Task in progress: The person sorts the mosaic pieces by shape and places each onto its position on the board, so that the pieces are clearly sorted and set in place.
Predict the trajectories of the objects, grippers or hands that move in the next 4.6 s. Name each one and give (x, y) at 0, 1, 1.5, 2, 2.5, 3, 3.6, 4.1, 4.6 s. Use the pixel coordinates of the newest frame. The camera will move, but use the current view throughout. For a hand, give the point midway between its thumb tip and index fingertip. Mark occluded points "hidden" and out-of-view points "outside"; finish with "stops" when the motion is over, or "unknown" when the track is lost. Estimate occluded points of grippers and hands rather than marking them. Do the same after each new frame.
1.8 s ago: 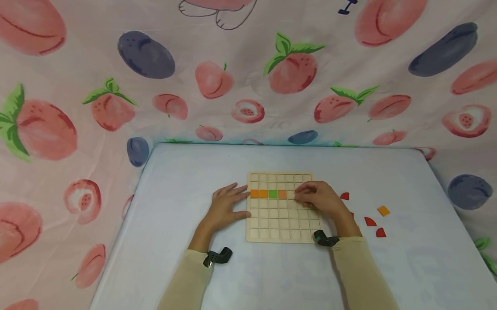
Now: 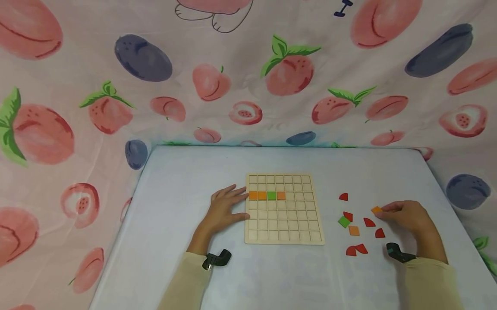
orange square tile: (377, 211) (337, 198) (316, 197) (301, 196) (289, 196) stops
right hand: (381, 213) (339, 196) (318, 194) (304, 193) (293, 192) stops

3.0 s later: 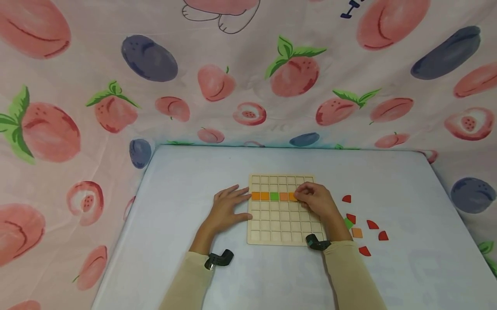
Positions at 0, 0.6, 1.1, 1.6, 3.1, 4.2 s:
green square tile: (349, 224) (349, 224) (349, 224) (349, 224) (349, 224) (340, 208)
peach square tile: (357, 233) (357, 233) (357, 233) (357, 233) (357, 233) (344, 218)
right hand: (296, 193) (296, 194) (295, 194) (296, 194) (345, 210) (339, 208)

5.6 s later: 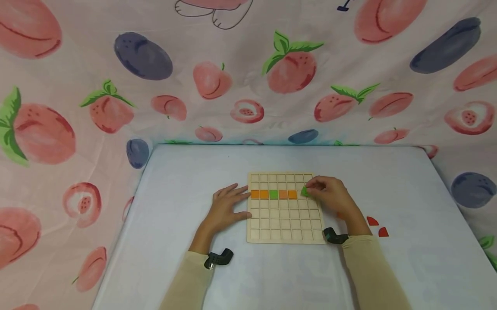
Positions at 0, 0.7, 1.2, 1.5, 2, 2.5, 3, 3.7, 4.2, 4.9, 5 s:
right hand: (307, 189) (303, 187) (303, 188) (302, 190) (302, 191) (303, 192) (302, 192) (302, 191) (309, 189) (338, 199) (339, 201)

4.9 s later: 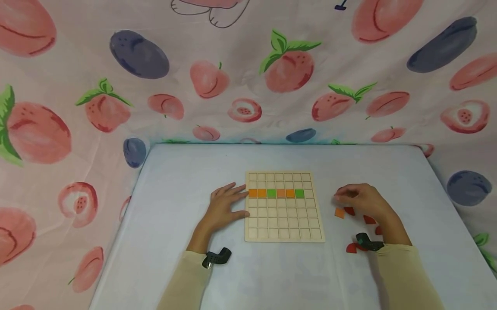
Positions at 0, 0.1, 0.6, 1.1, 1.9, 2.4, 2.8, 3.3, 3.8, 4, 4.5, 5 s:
peach square tile: (339, 213) (339, 213) (340, 213) (335, 204) (335, 206) (334, 206) (330, 201) (318, 194) (312, 192) stops
right hand: (335, 197) (337, 200) (337, 207) (336, 205) (336, 205) (336, 206) (331, 202) (318, 191) (311, 189) stops

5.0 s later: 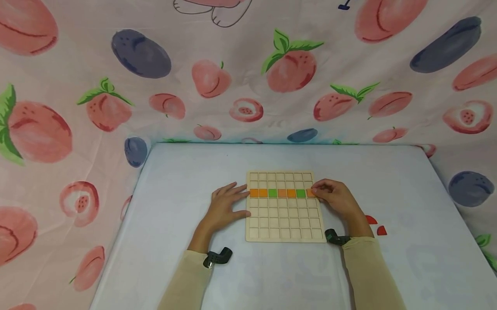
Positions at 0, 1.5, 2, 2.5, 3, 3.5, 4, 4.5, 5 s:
red quarter-circle tile: (342, 190) (342, 190) (342, 190) (342, 190) (344, 191) (343, 192) (325, 186) (293, 193) (273, 199)
right hand: (312, 189) (312, 191) (329, 184) (341, 189) (342, 193) (342, 194) (324, 188) (296, 192) (275, 197)

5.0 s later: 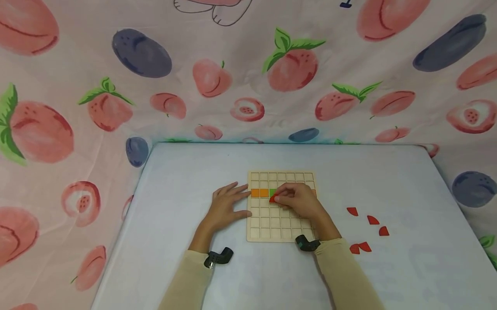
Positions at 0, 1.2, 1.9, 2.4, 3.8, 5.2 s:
red quarter-circle tile: (274, 199) (257, 202) stops
right hand: (276, 197) (260, 198) (259, 199) (259, 200) (275, 204) (353, 228)

